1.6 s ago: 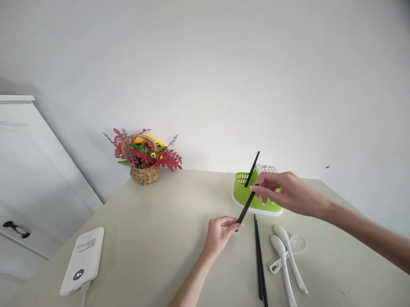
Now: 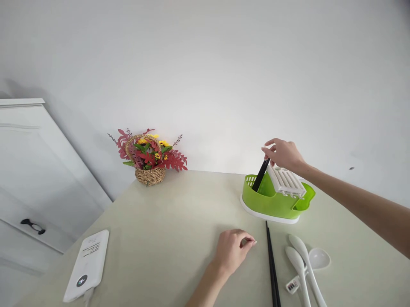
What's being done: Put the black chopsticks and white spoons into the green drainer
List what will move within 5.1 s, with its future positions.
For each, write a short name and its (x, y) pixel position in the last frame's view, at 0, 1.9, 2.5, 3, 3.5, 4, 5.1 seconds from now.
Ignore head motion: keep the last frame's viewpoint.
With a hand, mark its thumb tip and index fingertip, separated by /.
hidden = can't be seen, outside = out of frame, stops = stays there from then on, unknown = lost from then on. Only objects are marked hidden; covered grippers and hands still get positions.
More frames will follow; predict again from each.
pair of black chopsticks: (272, 265) (259, 262) (242, 210) (246, 217) (253, 218) (261, 223) (279, 163)
left hand: (255, 242)/(259, 242) (244, 226)/(244, 231) (246, 226)/(252, 228) (251, 231)/(254, 239) (256, 235)/(263, 236) (259, 239)/(267, 238) (254, 238)/(253, 231)
right hand: (261, 149)/(263, 149) (245, 231)/(245, 233) (241, 202)/(248, 210) (246, 213)/(253, 221) (264, 206)/(260, 204) (272, 209)/(275, 216) (295, 136)/(306, 146)

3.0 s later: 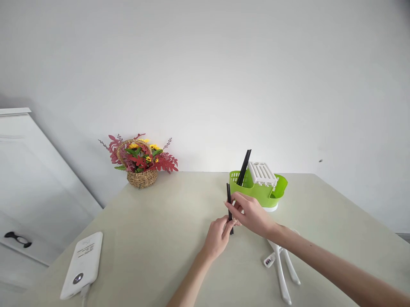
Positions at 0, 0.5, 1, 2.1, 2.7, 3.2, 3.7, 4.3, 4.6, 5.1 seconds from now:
pair of black chopsticks: (230, 209) (235, 208) (241, 211) (249, 158) (241, 171) (239, 169) hidden hidden hidden hidden
white plastic spoon: (287, 258) (287, 258) (287, 258) (287, 258) (287, 258) (287, 258) (287, 258) (287, 258) (285, 250) (283, 246)
left hand: (234, 219)/(238, 227) (237, 222)/(245, 223) (240, 225)/(248, 225) (236, 226)/(236, 220) (240, 228)/(239, 225) (237, 225)/(239, 227) (236, 219)/(238, 226) stops
right hand: (227, 203)/(234, 209) (238, 193)/(236, 193) (242, 194)/(247, 201) (257, 136)/(267, 143) (237, 156)/(243, 160) (242, 170)/(241, 172) (319, 266)/(313, 256) (294, 262)/(297, 270) (290, 261)/(293, 270) (288, 258)/(292, 265)

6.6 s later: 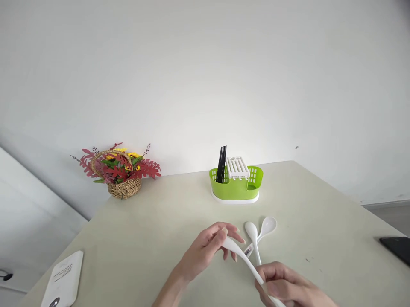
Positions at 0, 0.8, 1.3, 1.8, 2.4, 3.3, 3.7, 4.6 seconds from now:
white plastic spoon: (250, 265) (194, 182) (215, 171) (215, 169) (208, 166) (212, 170) stops
white plastic spoon: (255, 243) (255, 243) (255, 243) (255, 243) (255, 243) (255, 243) (256, 248) (243, 236)
left hand: (227, 229)/(239, 233) (179, 190)/(182, 203) (212, 172)/(209, 173) (216, 173)/(211, 171) (207, 161)/(201, 159) (241, 221)/(233, 218) (260, 235)/(247, 223) (249, 220)/(241, 213)
right hand: (266, 284)/(257, 284) (299, 237)/(292, 238) (296, 238)/(288, 242) (293, 234)/(285, 239) (291, 233)/(286, 240) stops

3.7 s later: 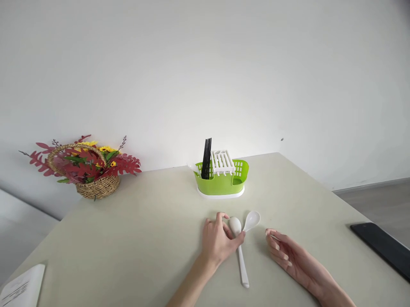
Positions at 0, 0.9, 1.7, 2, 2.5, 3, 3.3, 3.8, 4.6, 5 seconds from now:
white plastic spoon: (240, 247) (227, 236) (206, 223) (215, 229) (228, 242) (219, 228) (216, 220) (181, 167) (198, 174) (196, 173)
left hand: (243, 233)/(231, 222) (233, 220)/(225, 212) (203, 205)/(209, 221) (208, 209)/(212, 231) (218, 219)/(227, 246) (209, 214)/(214, 209) (203, 208)/(209, 208) (172, 167)/(172, 164) (198, 176)/(202, 174) (201, 175)/(201, 173)
right hand: (272, 233)/(267, 236) (272, 232)/(267, 236) (273, 231)/(265, 235) (262, 248)/(253, 248) (231, 281)/(230, 288) (233, 256)/(232, 266) (236, 252)/(232, 251) (272, 238)/(266, 236) stops

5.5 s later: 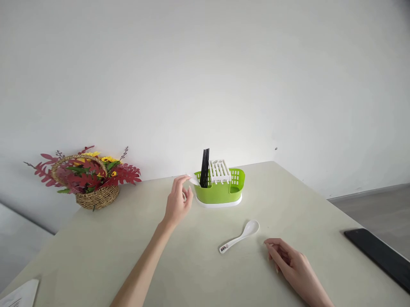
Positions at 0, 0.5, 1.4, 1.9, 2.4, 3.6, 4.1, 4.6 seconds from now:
white spoon with barcode label: (240, 238) (240, 238) (223, 212) (203, 177) (203, 187) (258, 175) stops
green utensil drainer: (218, 188) (218, 188) (218, 188) (218, 188) (218, 188) (240, 185) (260, 181) (262, 178)
left hand: (190, 190)/(191, 181) (192, 214)/(191, 213) (197, 224)/(197, 224) (197, 225)/(198, 226) (198, 226)/(198, 226) (198, 228)/(199, 228) stops
right hand: (267, 248)/(264, 246) (266, 240)/(265, 238) (234, 203)/(237, 206) (205, 172)/(208, 173) (201, 185)/(202, 187) (234, 185)/(235, 163) (255, 180)/(256, 159) (242, 191)/(235, 173)

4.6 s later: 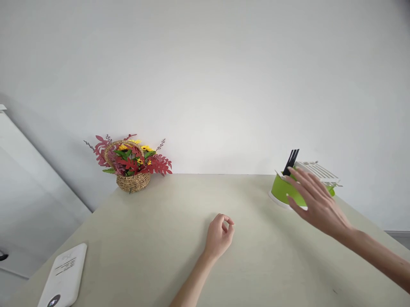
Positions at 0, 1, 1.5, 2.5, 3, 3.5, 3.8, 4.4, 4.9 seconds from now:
left hand: (232, 226)/(233, 226) (233, 227)/(236, 228) (235, 232)/(240, 233) (236, 235)/(242, 235) stops
right hand: (288, 197)/(286, 176) (243, 213)/(244, 200) (245, 212)/(244, 201) (252, 214)/(246, 205) (252, 216)/(245, 207) stops

